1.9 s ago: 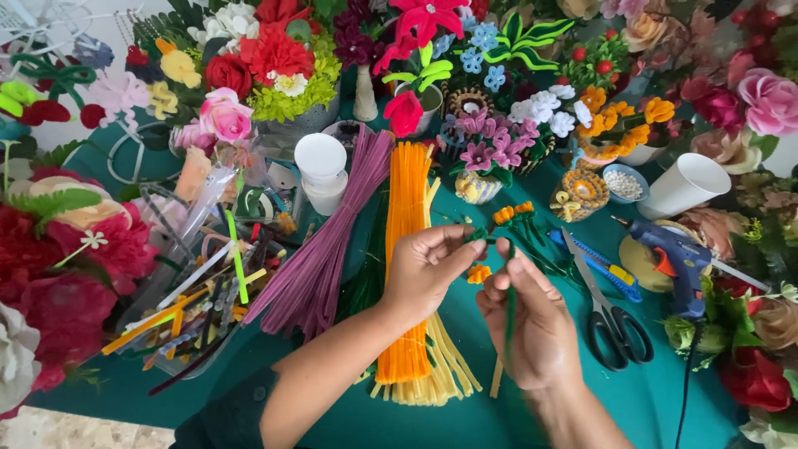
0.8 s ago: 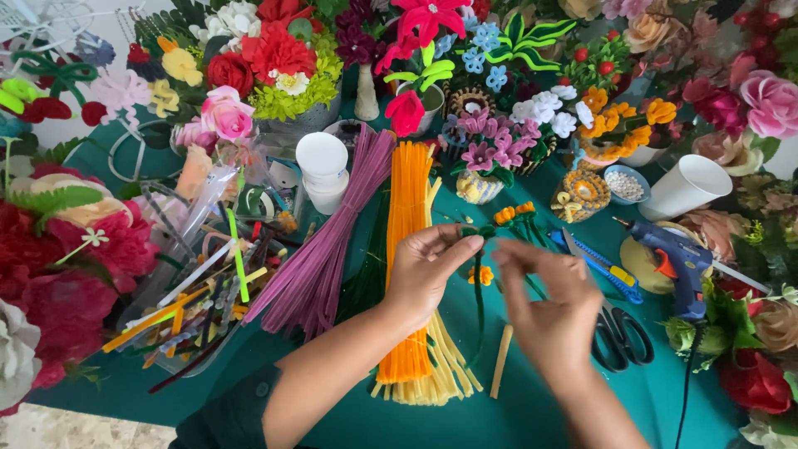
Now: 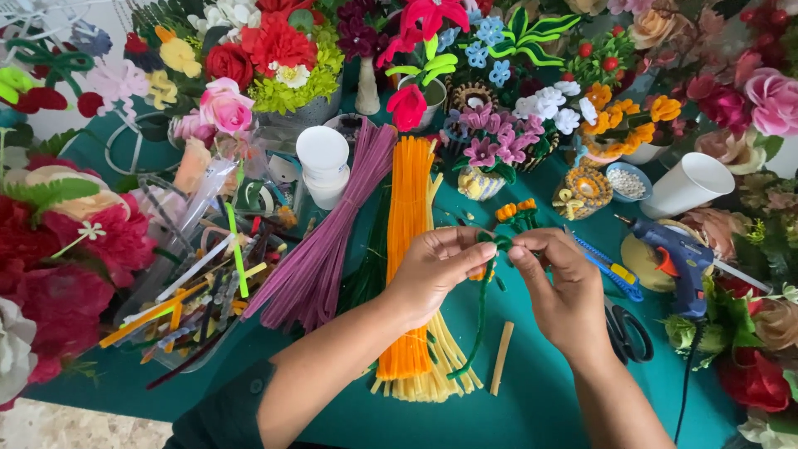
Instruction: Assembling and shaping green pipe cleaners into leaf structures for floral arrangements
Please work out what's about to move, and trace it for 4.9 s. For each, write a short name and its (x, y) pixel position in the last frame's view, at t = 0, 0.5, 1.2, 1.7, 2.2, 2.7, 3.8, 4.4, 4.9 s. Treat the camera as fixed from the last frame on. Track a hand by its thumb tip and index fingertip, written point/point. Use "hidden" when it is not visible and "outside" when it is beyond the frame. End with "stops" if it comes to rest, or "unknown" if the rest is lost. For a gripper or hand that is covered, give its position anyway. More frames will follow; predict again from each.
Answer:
dark green looped pipe cleaner: (497, 242) (501, 251) (507, 271) (499, 247) (491, 245) (497, 244) (490, 239) (495, 245) (499, 265)
left hand: (494, 252)/(493, 243) (493, 258)/(496, 253) (504, 283)/(497, 276) (492, 260)/(498, 249) (491, 252)/(496, 239) (488, 250)/(488, 245) (491, 251)/(488, 238) (490, 258)/(489, 248) (498, 279)/(497, 275)
right hand: (517, 246)/(511, 257) (524, 245)/(519, 239) (529, 288)/(518, 268) (508, 270)/(508, 267) (499, 274)/(495, 295) (528, 262)/(506, 247) (512, 251)/(515, 248) (520, 252)/(508, 245) (536, 271)/(512, 258)

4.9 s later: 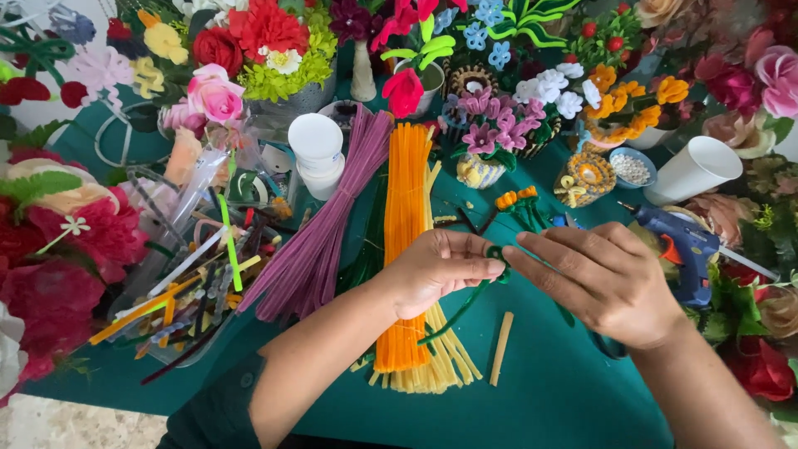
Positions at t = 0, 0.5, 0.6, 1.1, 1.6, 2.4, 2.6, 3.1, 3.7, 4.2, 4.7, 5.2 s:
dark green looped pipe cleaner: (497, 256) (502, 260) (506, 261) (498, 237) (495, 247) (485, 228) (491, 232) (491, 242) (502, 242) (499, 241) (501, 240) (508, 263)
left hand: (497, 270)/(496, 266) (502, 277)/(501, 261) (505, 276)/(503, 262) (490, 249)/(487, 236) (499, 257)/(503, 249) (475, 221)/(479, 224) (490, 233)/(490, 226) (485, 241)/(493, 236) (490, 244)/(499, 236) (492, 253)/(498, 239) (496, 251)/(504, 239) (503, 271)/(509, 261)
right hand: (536, 261)/(511, 248) (530, 279)/(515, 255) (524, 280)/(514, 258) (525, 248)/(517, 239) (507, 248)/(514, 239) (487, 245)/(483, 267) (494, 251)/(488, 263) (504, 255)/(502, 258) (531, 244)/(525, 241) (509, 249)/(522, 281) (516, 251)/(511, 246) (515, 267)/(515, 259)

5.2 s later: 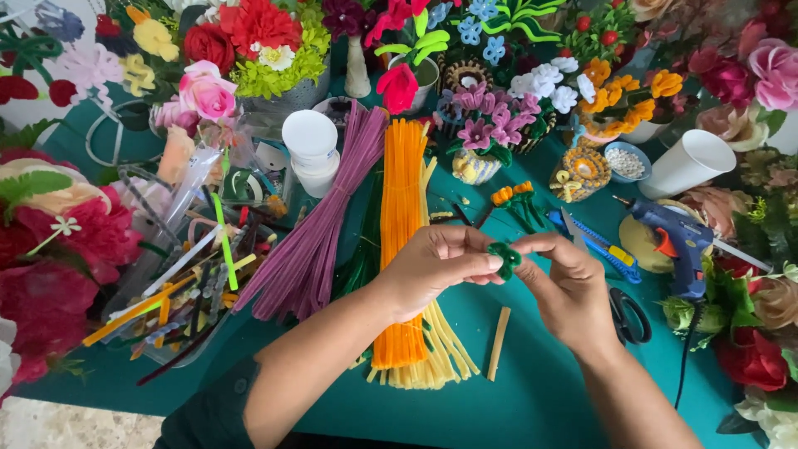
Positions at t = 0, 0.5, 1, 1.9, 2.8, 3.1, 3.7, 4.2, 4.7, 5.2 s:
dark green looped pipe cleaner: (505, 258) (500, 237) (500, 240) (493, 248) (482, 227) (490, 247) (487, 247) (495, 253) stops
left hand: (500, 266)/(505, 256) (495, 252)/(495, 242) (496, 249)/(496, 239) (483, 244)/(492, 244) (467, 229)/(469, 223) (480, 245)/(487, 241) (480, 243)/(485, 236) (485, 248)/(491, 243) (491, 253)/(498, 252) (486, 245)/(492, 243)
right hand: (512, 263)/(512, 254) (512, 254)/(515, 257) (515, 256)/(513, 277) (539, 242)/(530, 246) (541, 240)/(603, 214) (522, 246)/(508, 243) (497, 246)/(492, 238) (533, 237)/(500, 246) (530, 242)/(506, 264) (514, 250)/(501, 232)

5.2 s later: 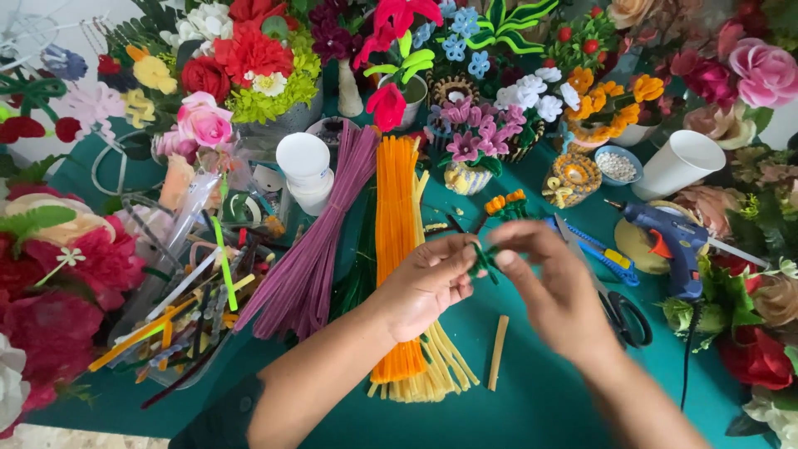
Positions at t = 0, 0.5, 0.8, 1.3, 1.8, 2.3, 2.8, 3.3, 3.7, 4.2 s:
left hand: (477, 252)/(483, 250) (480, 250)/(484, 247) (476, 253)/(483, 249) (474, 250)/(481, 248) (474, 247)/(481, 241) (473, 249)/(478, 248) (482, 250)/(487, 244) (469, 244)/(470, 241) (484, 253)/(481, 243) (477, 253)/(471, 217)
right hand: (502, 255)/(489, 238) (505, 249)/(489, 245) (496, 255)/(481, 268) (491, 251)/(485, 246) (493, 249)/(485, 256) (483, 244)/(486, 242) (479, 247)/(470, 265) (486, 244)/(488, 240) (491, 255)/(487, 268) (487, 247)/(485, 242)

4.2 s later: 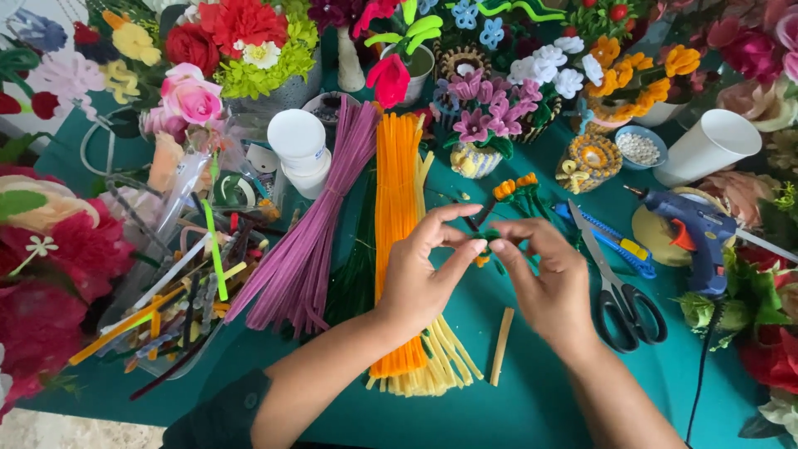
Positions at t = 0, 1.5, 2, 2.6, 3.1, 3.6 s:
dark green looped pipe cleaner: (485, 237) (475, 245) (468, 244) (466, 236) (477, 222) (476, 223)
left hand: (483, 246)/(478, 206) (475, 255)/(464, 186) (470, 252)/(445, 186) (465, 248)/(448, 179) (463, 226)/(466, 214) (463, 227)/(469, 219)
right hand: (494, 239)/(492, 233) (490, 234)/(482, 239) (478, 236)/(478, 236) (481, 225)/(474, 227) (486, 220)/(482, 216) (480, 226)/(480, 222)

